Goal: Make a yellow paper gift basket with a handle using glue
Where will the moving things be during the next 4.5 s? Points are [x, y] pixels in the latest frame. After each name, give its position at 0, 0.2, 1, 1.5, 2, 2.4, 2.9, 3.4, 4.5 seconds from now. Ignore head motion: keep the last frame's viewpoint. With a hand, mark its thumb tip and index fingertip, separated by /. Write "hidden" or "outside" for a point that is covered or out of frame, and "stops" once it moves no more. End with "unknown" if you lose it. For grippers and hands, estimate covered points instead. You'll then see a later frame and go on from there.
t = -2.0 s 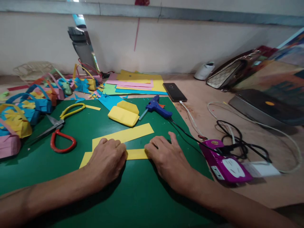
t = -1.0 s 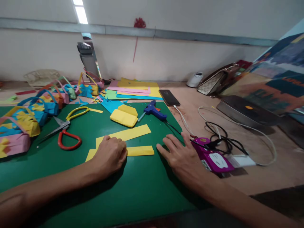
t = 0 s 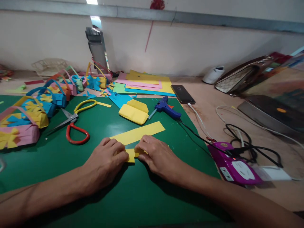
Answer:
left hand: [125, 157]/[126, 161] [128, 155]/[125, 162] [132, 156]/[130, 160] [131, 155]/[129, 161] [131, 153]/[128, 159] [131, 152]/[128, 158] [129, 152]/[127, 158] [129, 152]/[128, 156] [129, 155]/[133, 160]
right hand: [141, 154]/[141, 157] [141, 154]/[143, 159] [138, 151]/[141, 157] [139, 153]/[143, 160] [137, 151]/[140, 156] [137, 152]/[140, 156] [137, 153]/[139, 156] [137, 154]/[138, 155] [149, 148]/[140, 148]

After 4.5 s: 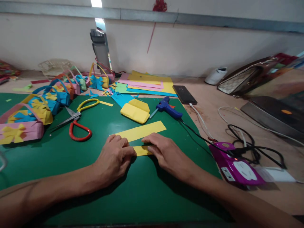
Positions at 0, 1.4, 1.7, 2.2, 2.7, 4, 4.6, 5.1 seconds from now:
folded yellow paper strip: [138, 151] [134, 150] [133, 151] [131, 151] stops
left hand: [129, 153]/[134, 158] [129, 151]/[127, 155] [128, 152]/[124, 158] [115, 152]/[114, 159] [111, 149]/[108, 156] [107, 151]/[105, 158] [108, 150]/[104, 157] [109, 149]/[104, 156]
right hand: [149, 146]/[141, 146] [137, 153]/[138, 155] [135, 151]/[138, 156] stops

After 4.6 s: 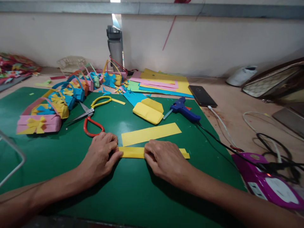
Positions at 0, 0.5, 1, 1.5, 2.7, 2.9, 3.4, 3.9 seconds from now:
left hand: [121, 149]/[116, 156] [121, 149]/[116, 155] [120, 148]/[116, 155] [121, 150]/[133, 148] [142, 171]/[144, 161] [140, 175]/[145, 158] [142, 177]/[146, 158] [142, 169]/[143, 159]
right hand: [148, 152]/[150, 159] [148, 152]/[150, 158] [148, 152]/[150, 158] [148, 151]/[148, 155] [152, 150]/[152, 157] [158, 152]/[154, 159] [159, 171]/[150, 163] [165, 163]/[159, 160]

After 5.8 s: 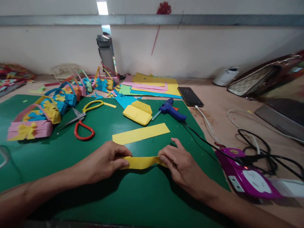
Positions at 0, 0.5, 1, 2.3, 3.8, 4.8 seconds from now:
folded yellow paper strip: [141, 163] [141, 161] [141, 167] [138, 158] stops
left hand: [130, 160]/[130, 165] [127, 156]/[129, 161] [127, 163]/[128, 169] [131, 156]/[132, 159] [130, 154]/[128, 160] [131, 154]/[129, 159]
right hand: [162, 154]/[161, 163] [164, 154]/[161, 161] [157, 165]/[157, 167] [145, 158]/[144, 162] [140, 156]/[141, 160] [141, 156]/[140, 161]

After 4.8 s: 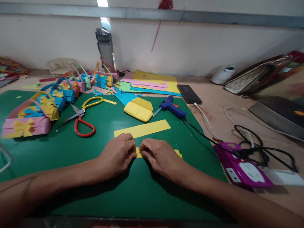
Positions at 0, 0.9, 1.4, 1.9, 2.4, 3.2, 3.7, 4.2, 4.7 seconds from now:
right hand: [143, 151]/[143, 156] [147, 156]/[145, 156] [143, 151]/[142, 159] [145, 153]/[145, 161] [144, 153]/[143, 158] [145, 149]/[142, 153] [145, 154]/[138, 155] [147, 168]/[138, 158] [149, 168]/[140, 159]

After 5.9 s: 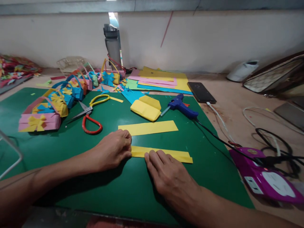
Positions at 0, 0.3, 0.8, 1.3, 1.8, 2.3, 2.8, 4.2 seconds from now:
left hand: [131, 151]/[126, 156] [131, 151]/[124, 156] [130, 148]/[127, 152] [133, 157]/[146, 156] [132, 161]/[143, 157] [126, 137]/[125, 142] [129, 153]/[125, 156] [131, 160]/[147, 155]

